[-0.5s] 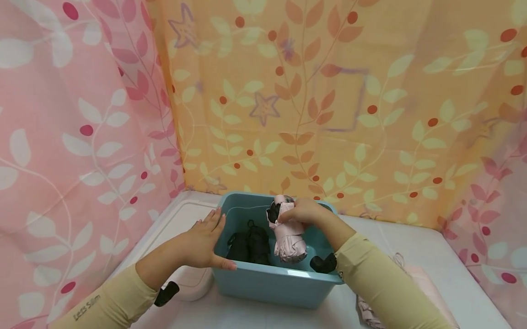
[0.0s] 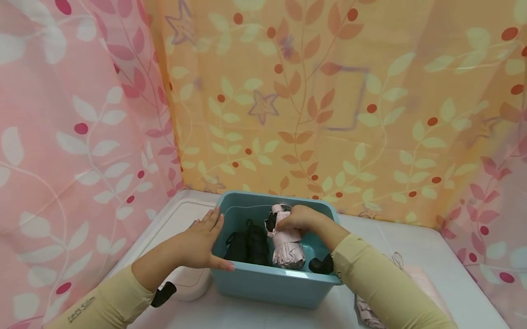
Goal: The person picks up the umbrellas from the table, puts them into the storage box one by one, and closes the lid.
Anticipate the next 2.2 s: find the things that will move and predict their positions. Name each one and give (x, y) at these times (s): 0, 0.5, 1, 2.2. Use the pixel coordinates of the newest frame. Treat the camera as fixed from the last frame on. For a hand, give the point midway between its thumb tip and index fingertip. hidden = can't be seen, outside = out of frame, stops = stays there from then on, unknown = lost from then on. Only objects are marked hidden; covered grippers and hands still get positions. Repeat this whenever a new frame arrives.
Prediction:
pink folded umbrella with black lining showing: (286, 239) (282, 252) stops
right hand: (280, 230) (283, 219) (286, 212) (385, 219)

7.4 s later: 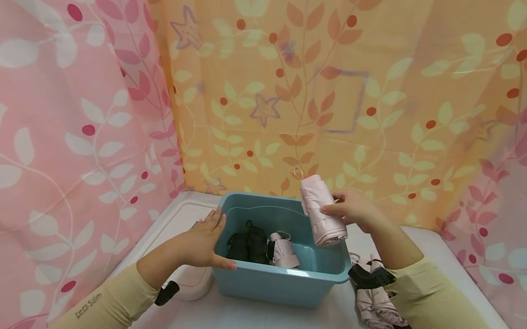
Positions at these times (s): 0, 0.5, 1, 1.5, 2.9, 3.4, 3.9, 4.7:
neatly rolled plain pink umbrella: (322, 211) (311, 220) (313, 230) (308, 229) (305, 255) stops
right hand: (320, 207) (309, 218) (312, 230) (307, 229) (301, 219) (302, 217) (312, 206) (380, 218)

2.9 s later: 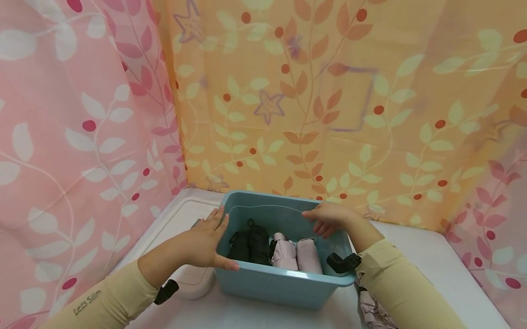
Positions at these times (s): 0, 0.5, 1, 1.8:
right hand: (305, 219) (306, 218) (317, 207) (387, 220)

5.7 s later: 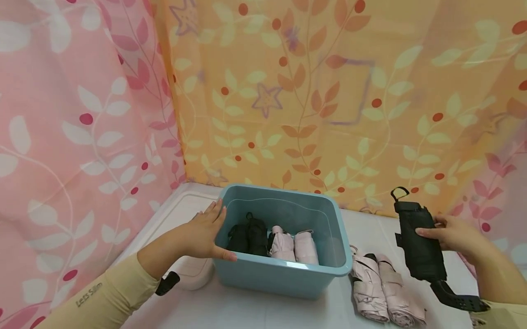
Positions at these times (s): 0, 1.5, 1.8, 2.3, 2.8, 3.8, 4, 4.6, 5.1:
black folded umbrella: (420, 240) (260, 212) (252, 216) (245, 223) (244, 223) (235, 233) stops
right hand: (421, 228) (258, 192) (247, 200) (241, 209) (242, 211) (250, 193) (255, 188) (270, 183) (291, 179)

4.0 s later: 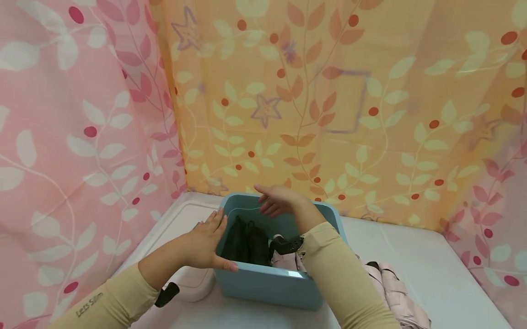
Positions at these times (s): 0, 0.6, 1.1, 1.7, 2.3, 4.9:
right hand: (255, 196) (270, 190) (290, 186) (346, 197) (397, 232) (397, 285)

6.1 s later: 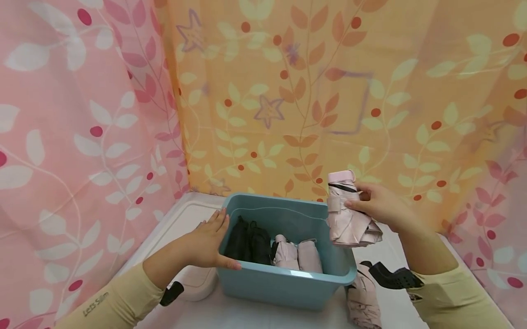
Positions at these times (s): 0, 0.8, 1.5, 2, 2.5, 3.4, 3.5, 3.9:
loosely wrapped pink umbrella with black stripe: (350, 211) (286, 210) (269, 228) (256, 244) stops
right hand: (344, 198) (281, 201) (267, 221) (263, 209) (264, 203) (293, 184) (300, 184) (330, 189)

